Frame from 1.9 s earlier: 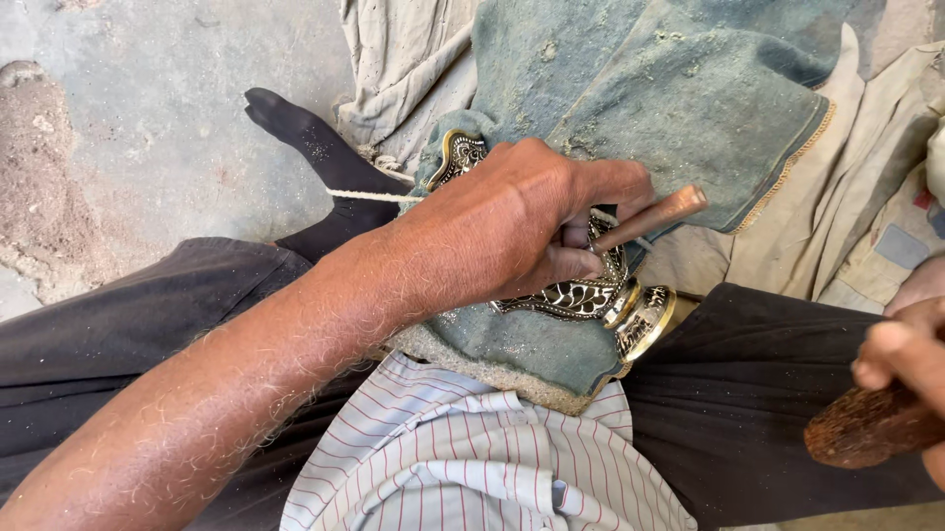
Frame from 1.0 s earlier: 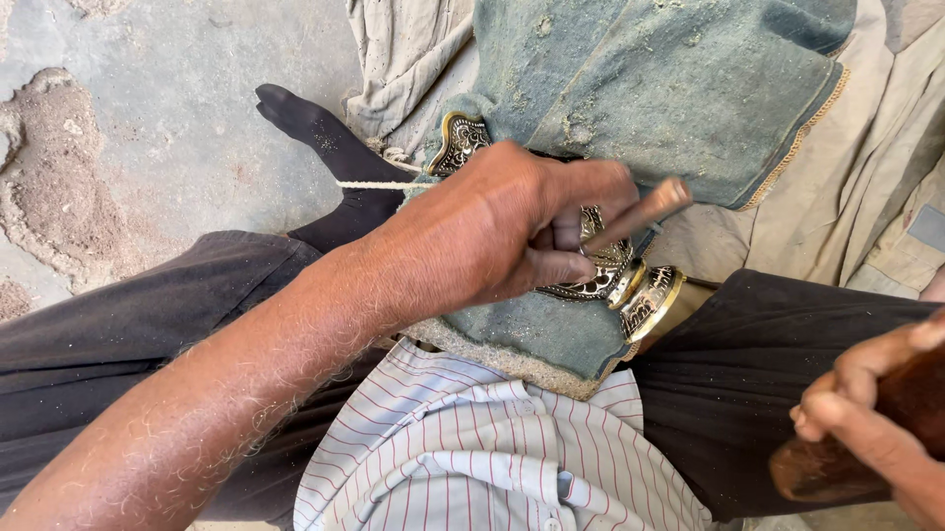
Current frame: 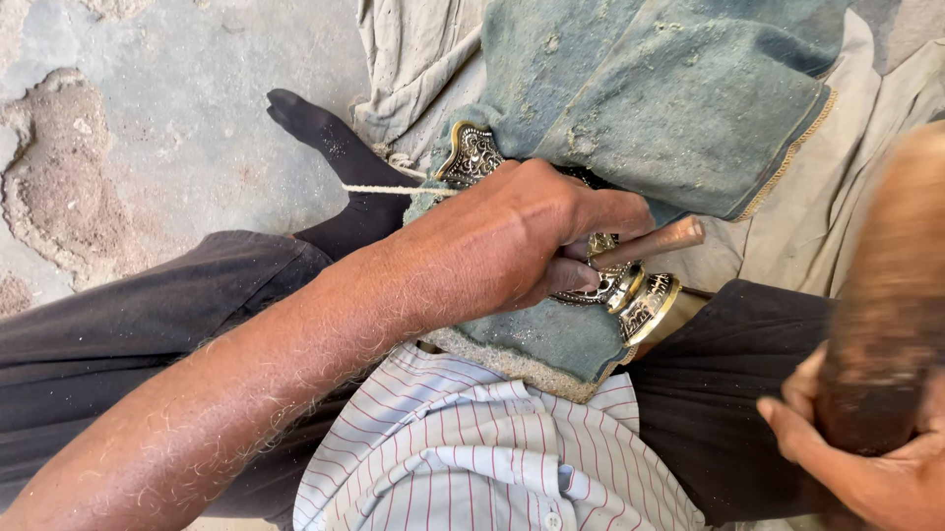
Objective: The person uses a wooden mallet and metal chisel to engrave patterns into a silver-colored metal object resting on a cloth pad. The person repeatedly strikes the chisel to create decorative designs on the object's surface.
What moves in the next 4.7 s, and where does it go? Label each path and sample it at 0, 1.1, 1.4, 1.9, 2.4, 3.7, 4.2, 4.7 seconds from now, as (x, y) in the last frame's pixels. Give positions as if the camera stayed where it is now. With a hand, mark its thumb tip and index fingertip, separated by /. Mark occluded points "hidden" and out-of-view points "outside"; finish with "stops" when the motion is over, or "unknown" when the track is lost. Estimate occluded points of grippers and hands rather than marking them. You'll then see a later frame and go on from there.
metal chisel with brown handle: (644, 245) (641, 244) (640, 238) (639, 236) (638, 234) (427, 161) (498, 236) (508, 239)
wooden mallet stick: (890, 295) (804, 312) (895, 320) (896, 339) (884, 390) (616, 383) (575, 421) (577, 404)
left hand: (598, 290)/(645, 229) (601, 285)/(647, 223) (598, 271)/(639, 218) (601, 266)/(635, 219) (592, 274)/(638, 214) (486, 225)/(461, 152) (534, 269)/(522, 224) (537, 267)/(524, 227)
right hand: (767, 411)/(800, 395) (794, 405)/(821, 374) (792, 396)/(823, 381) (815, 370)/(845, 382) (790, 393)/(806, 382) (649, 449)/(685, 388) (499, 430)/(548, 364) (531, 388)/(559, 353)

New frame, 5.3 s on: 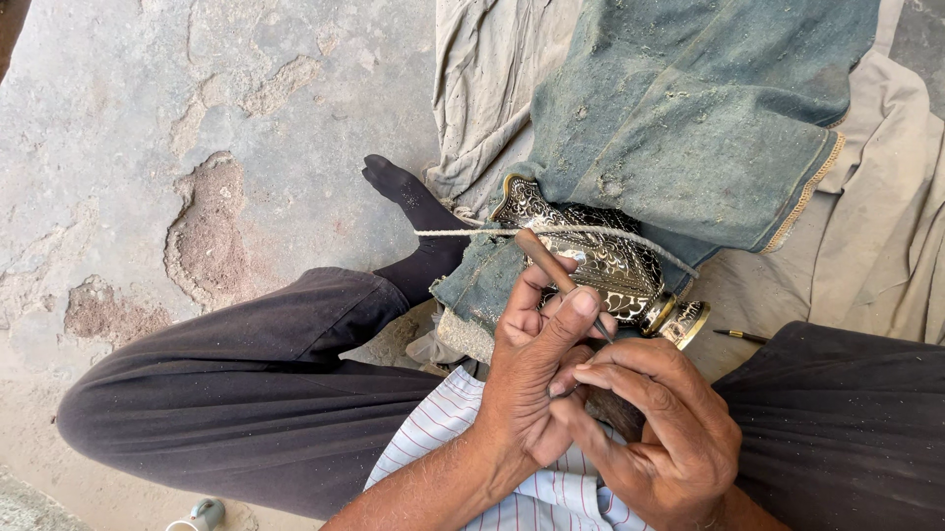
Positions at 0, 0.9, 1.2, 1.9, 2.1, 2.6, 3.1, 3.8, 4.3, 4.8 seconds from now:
metal chisel with brown handle: (560, 274) (528, 224) (517, 208) (600, 208) (612, 211) (614, 216) (613, 217) (615, 218) stops
wooden mallet stick: (613, 409) (627, 412) (651, 428) outside (914, 124) (841, 197) (845, 229) (847, 216) outside outside
left hand: (581, 296)/(574, 267) (537, 412)/(542, 389) (530, 267)/(524, 223) (589, 265)/(592, 210) (598, 269)/(617, 195) (599, 278)/(608, 216) (594, 275)/(611, 200) (602, 278)/(608, 218) (597, 280)/(615, 215) (592, 280)/(623, 214)
right hand: (569, 401)/(590, 366) (668, 411)/(690, 401) (681, 489)/(713, 456) (888, 284)/(888, 254) (893, 272)/(888, 252) (887, 291)/(887, 266) (891, 288)/(904, 280) (903, 303)/(922, 299) (908, 304)/(931, 305) outside

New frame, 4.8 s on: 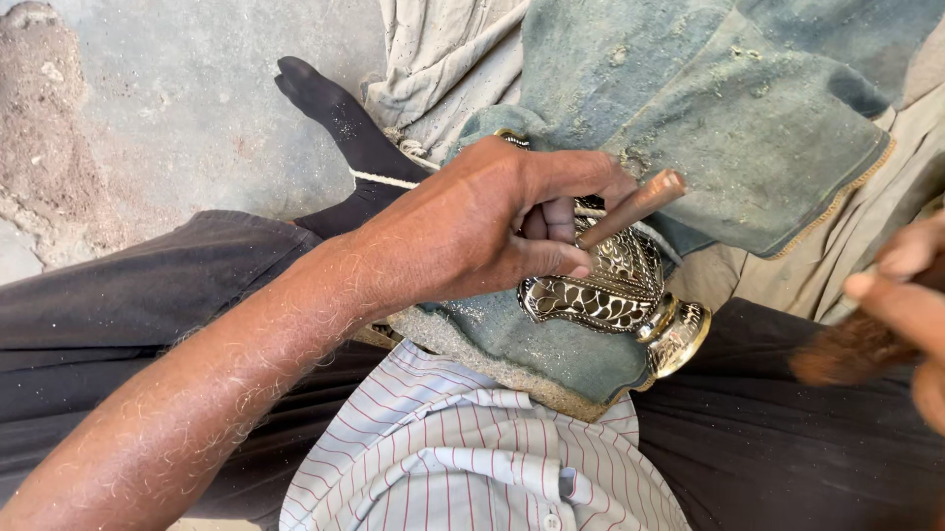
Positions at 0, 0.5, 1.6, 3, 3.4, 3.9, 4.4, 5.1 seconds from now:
metal chisel with brown handle: (628, 212) (683, 259) (682, 273) (679, 267) (641, 194) (551, 209) (683, 241) (699, 281)
wooden mallet stick: (871, 339) (884, 447) (783, 321) (868, 436) (894, 317) (857, 369) (878, 353) (809, 267)
left hand: (586, 275)/(637, 200) (637, 311)/(686, 239) (635, 324)/(693, 261) (625, 313)/(682, 261) (614, 274)/(649, 209) (563, 286)/(562, 221) (652, 294)/(683, 230) (667, 314)/(709, 264)
right hand: (854, 288)/(850, 282) (909, 333)/(883, 327) (783, 403)/(821, 393) (774, 388)/(812, 357) (806, 355)/(827, 332) (932, 327)/(907, 306) (838, 338)/(837, 340) (832, 349)/(847, 339)

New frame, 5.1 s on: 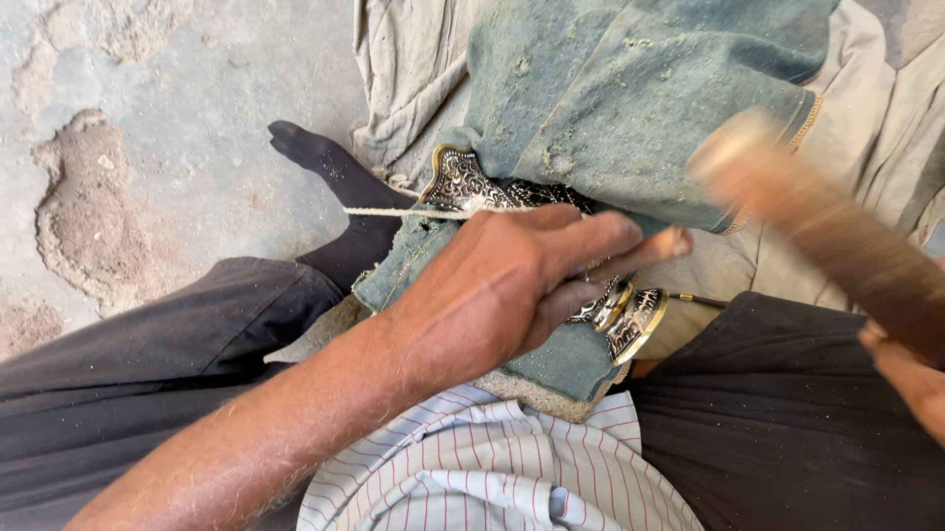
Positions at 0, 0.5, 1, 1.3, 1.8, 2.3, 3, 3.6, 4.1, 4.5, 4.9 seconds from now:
metal chisel with brown handle: (635, 258) (508, 192) (556, 207) (545, 203) (562, 210) stops
wooden mallet stick: (834, 243) (838, 318) (854, 288) (859, 277) (903, 226) (850, 120) (888, 199) (763, 204) (776, 173) (785, 197) (785, 203)
left hand: (614, 295)/(638, 239) (517, 252)/(509, 203) (538, 275)/(549, 195) (530, 274)/(540, 190) (543, 277)/(559, 190) (541, 273)/(551, 203) (541, 282)/(556, 196) (539, 281)/(546, 217) (536, 282)/(543, 225) (541, 285)/(549, 224) (540, 285)/(553, 218)
right hand: (878, 330)/(892, 316) (821, 285)/(869, 253) (808, 274)/(868, 243) (810, 270)/(868, 234) (822, 266)/(842, 232) (810, 269)/(808, 252) (828, 272)/(830, 223) (816, 278)/(815, 251) (822, 267)/(822, 230) (832, 276)/(837, 256) (829, 272)/(827, 245)

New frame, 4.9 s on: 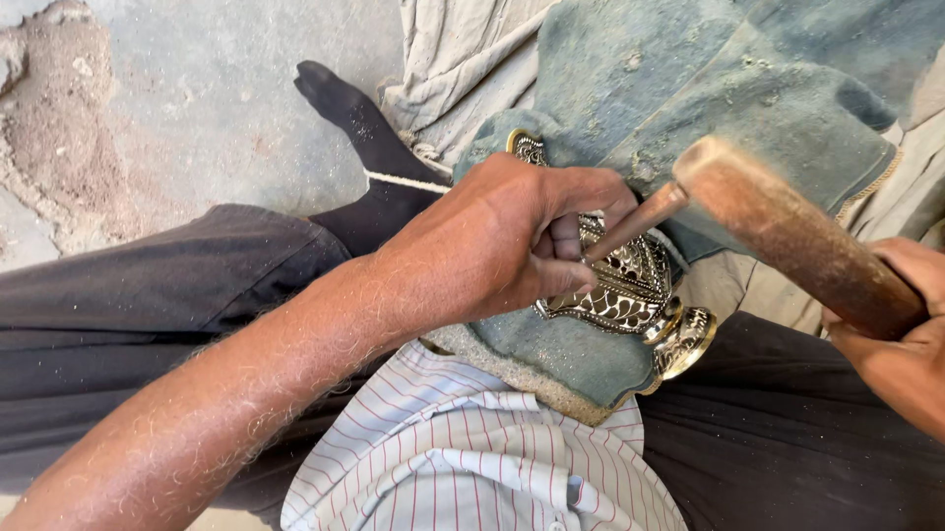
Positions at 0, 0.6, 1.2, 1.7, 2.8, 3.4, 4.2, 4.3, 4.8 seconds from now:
metal chisel with brown handle: (633, 224) (633, 224) (634, 217) (611, 190) (626, 204) (628, 208) stops
wooden mallet stick: (797, 239) (805, 240) (923, 265) (932, 227) (799, 217) (807, 204) (793, 224) (903, 263) (905, 226)
left hand: (594, 290)/(624, 226) (591, 286)/(622, 224) (587, 279)/(641, 206) (590, 262)/(594, 210) (594, 266)/(620, 194) (596, 269)/(619, 206) (591, 276)/(601, 218) (589, 275)/(602, 219) (593, 277)/(636, 201)
right hand: (824, 309)/(828, 284) (821, 298)/(832, 270) (844, 294)/(847, 298) (861, 285)/(874, 264) (853, 300)/(850, 261) (833, 286)/(853, 288) (814, 300)/(826, 276) (839, 290)/(863, 247) (826, 296)/(815, 300)

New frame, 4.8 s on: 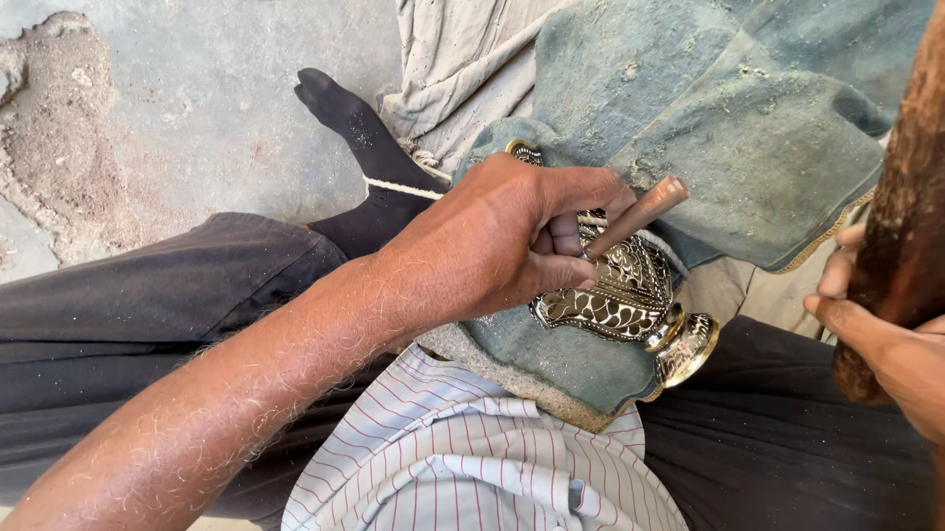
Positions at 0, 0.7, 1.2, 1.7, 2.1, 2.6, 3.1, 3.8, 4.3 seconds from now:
metal chisel with brown handle: (632, 220) (631, 218) (622, 221) (624, 218) (626, 217) (625, 231) (648, 227) (656, 239) (658, 246)
wooden mallet stick: (904, 229) (920, 215) (768, 256) (886, 330) (910, 328) (818, 233) (931, 220) (939, 292) (836, 280)
left hand: (593, 286)/(636, 212) (595, 285)/(627, 220) (588, 285)/(611, 226) (585, 286)/(609, 225) (592, 281)/(633, 205) (599, 289)/(631, 217) (609, 290)/(642, 219) (613, 296)/(655, 227) (606, 299)/(654, 231)
right hand: (825, 299)/(815, 303) (835, 300)/(847, 270) (826, 314)/(832, 276) (882, 291)/(878, 262) (872, 285)/(885, 282) (864, 315)/(873, 295) (848, 341)/(867, 339) (836, 367)/(859, 315) (838, 363)/(867, 336)

